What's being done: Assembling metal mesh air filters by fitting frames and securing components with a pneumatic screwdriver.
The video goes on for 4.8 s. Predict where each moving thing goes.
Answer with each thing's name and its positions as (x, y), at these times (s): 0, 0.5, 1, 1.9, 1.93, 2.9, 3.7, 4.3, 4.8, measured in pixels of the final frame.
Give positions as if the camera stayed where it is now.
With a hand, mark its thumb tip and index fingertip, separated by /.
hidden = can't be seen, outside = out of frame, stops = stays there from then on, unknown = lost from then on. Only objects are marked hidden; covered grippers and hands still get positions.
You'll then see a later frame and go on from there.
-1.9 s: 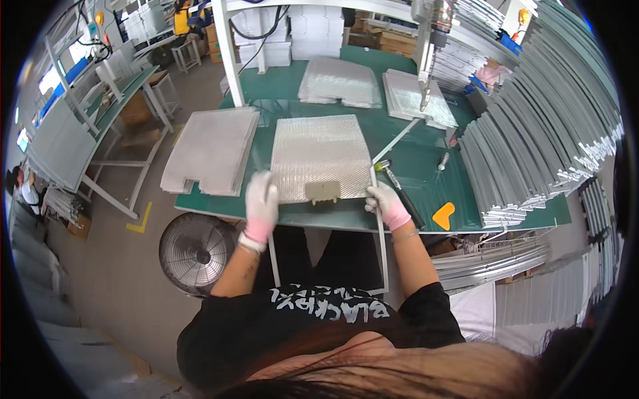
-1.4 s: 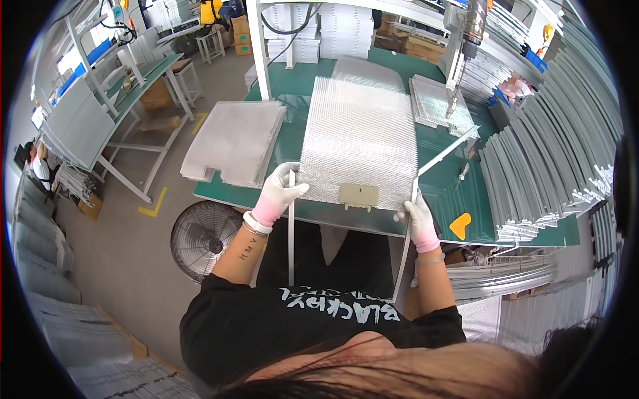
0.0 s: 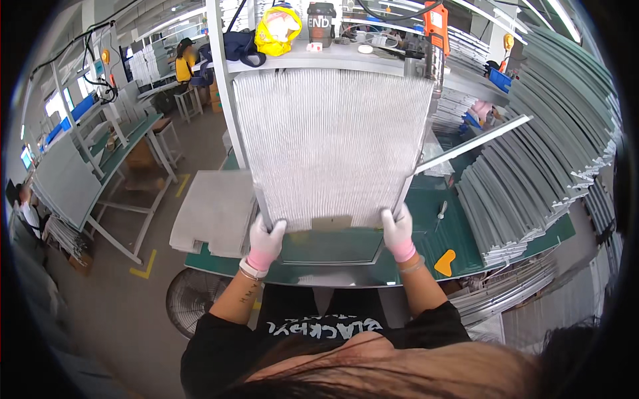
metal mesh filter panel with latch: (332, 150) (334, 200) (332, 217) (337, 307) (338, 307) (332, 220) (340, 307) (339, 308) (339, 244)
aluminum filter frame: (332, 214) (334, 218) (333, 225) (337, 303) (337, 303) (332, 223) (340, 305) (339, 305) (339, 248)
left hand: (282, 221)/(279, 212) (276, 206)/(276, 192) (272, 217)/(272, 197) (276, 273)/(289, 270) (273, 272)/(285, 269) (271, 218)/(268, 214) (291, 292)/(310, 275) (290, 285)/(306, 272) (292, 266)/(284, 259)
right hand: (384, 212)/(383, 203) (397, 195)/(395, 186) (399, 201)/(396, 192) (418, 311)/(417, 304) (419, 311)/(417, 304) (402, 202)/(399, 198) (420, 308)/(414, 301) (415, 305)/(414, 297) (409, 210)/(408, 218)

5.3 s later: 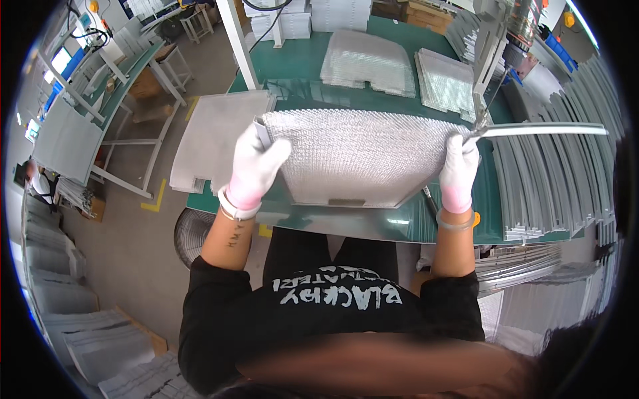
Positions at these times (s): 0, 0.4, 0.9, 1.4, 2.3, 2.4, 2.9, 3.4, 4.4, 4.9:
orange plastic scraper: (476, 218) (476, 218) (476, 218) (476, 218) (476, 218) (476, 218) (470, 235) (470, 228) (469, 215) (469, 215)
left hand: (289, 149)/(290, 128) (277, 151)/(282, 137) (321, 199)/(291, 177) (307, 199)/(284, 179) (264, 139)/(266, 130) (267, 136)/(267, 126) (277, 130)/(275, 120) (287, 113)/(286, 109) (275, 134)/(273, 122) (277, 138)/(281, 123)
right hand: (449, 131)/(447, 146) (451, 146)/(450, 140) (444, 133)/(448, 126) (442, 129)/(446, 124) (462, 162)/(458, 149) (468, 192)/(474, 176) (473, 233)/(475, 224) (322, 199)/(321, 197) (470, 156)/(499, 130) (441, 154)/(448, 153)

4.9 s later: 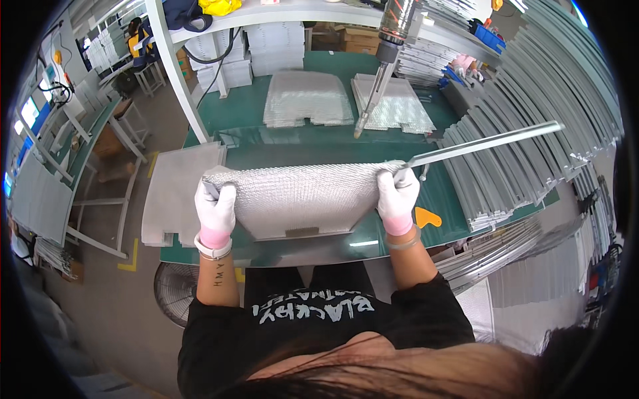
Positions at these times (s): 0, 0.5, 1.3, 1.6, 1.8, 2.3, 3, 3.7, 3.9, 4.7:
metal mesh filter panel with latch: (305, 201) (306, 202) (288, 215) (279, 210) (277, 206) (280, 208) (309, 201) (283, 177) (279, 178) (270, 184)
aluminum filter frame: (305, 203) (307, 194) (287, 208) (277, 204) (276, 201) (278, 203) (309, 201) (283, 177) (279, 178) (270, 184)
mallet with yellow-green tip: (387, 221) (387, 221) (387, 221) (387, 221) (387, 221) (387, 221) (392, 203) (453, 175) (443, 177) (367, 217)
left hand: (228, 187)/(229, 173) (233, 183)/(231, 173) (246, 199)/(237, 189) (237, 184)/(187, 168) (240, 178)/(201, 166) (228, 179)/(205, 164) (334, 168)/(350, 160) (376, 178)/(370, 133) (374, 178)/(368, 137) (354, 182)/(350, 178)
right hand: (377, 171)/(383, 168) (390, 169)/(387, 136) (344, 186)/(304, 176) (330, 184)/(288, 172) (327, 177)/(285, 165) (325, 182)/(289, 166) (398, 220)/(399, 215) (453, 217)/(453, 188) (451, 220)/(453, 188) (356, 246)/(353, 236)

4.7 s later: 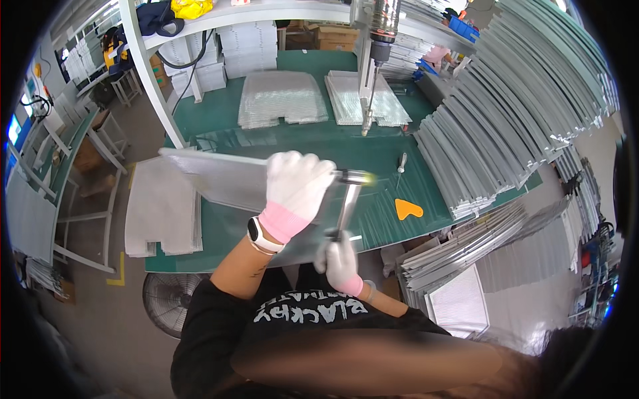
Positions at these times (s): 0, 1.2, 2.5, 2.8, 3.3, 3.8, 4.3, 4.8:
metal mesh filter panel with latch: (245, 185) (247, 176) (231, 176) (240, 185) (255, 199) (280, 247) (335, 276) (351, 282)
aluminum filter frame: (245, 185) (247, 176) (231, 176) (240, 185) (255, 199) (280, 247) (333, 267) (349, 273)
mallet with yellow-green tip: (345, 211) (369, 202) stops
orange screwdriver with gray screw feeder: (379, 25) (360, 42) (305, 82) (307, 87) (362, 55) (339, 88) (348, 121) (339, 157)
left hand: (329, 177)/(325, 174) (341, 168)/(326, 166) (339, 178)/(333, 166) (339, 179)/(327, 173) (283, 260)/(272, 257) (259, 219)/(248, 201) (320, 262)/(307, 255) (334, 273)/(334, 257)
right hand: (338, 242)/(334, 232) outside/(411, 1) (326, 31)/(282, 23) (353, 45)/(286, 29) outside (381, 28)/(336, 10) (395, 70)/(349, 48) (374, 132)/(328, 104)

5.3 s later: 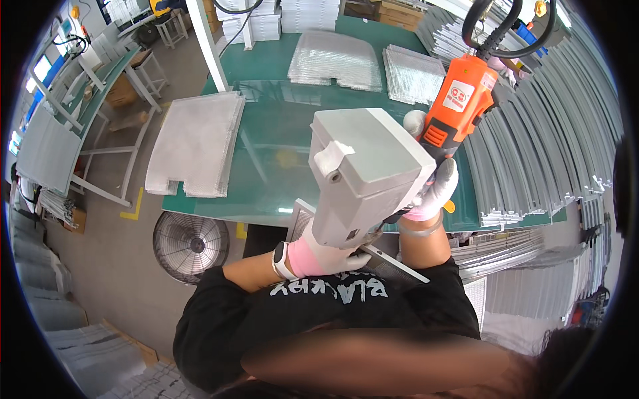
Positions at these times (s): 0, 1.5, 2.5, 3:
metal mesh filter panel with latch: (371, 264) (360, 185) (454, 329) (454, 324)
aluminum filter frame: (377, 255) (360, 185) (454, 329) (454, 324)
orange screwdriver with gray screw feeder: (419, 150) (397, 44) stops
left hand: (362, 255)/(378, 232) (380, 114)/(363, 108) (371, 209)/(385, 183) (363, 205)/(377, 182)
right hand: (455, 164)/(405, 124) (412, 144)/(414, 108) (443, 373)/(445, 371) (427, 372)/(429, 386)

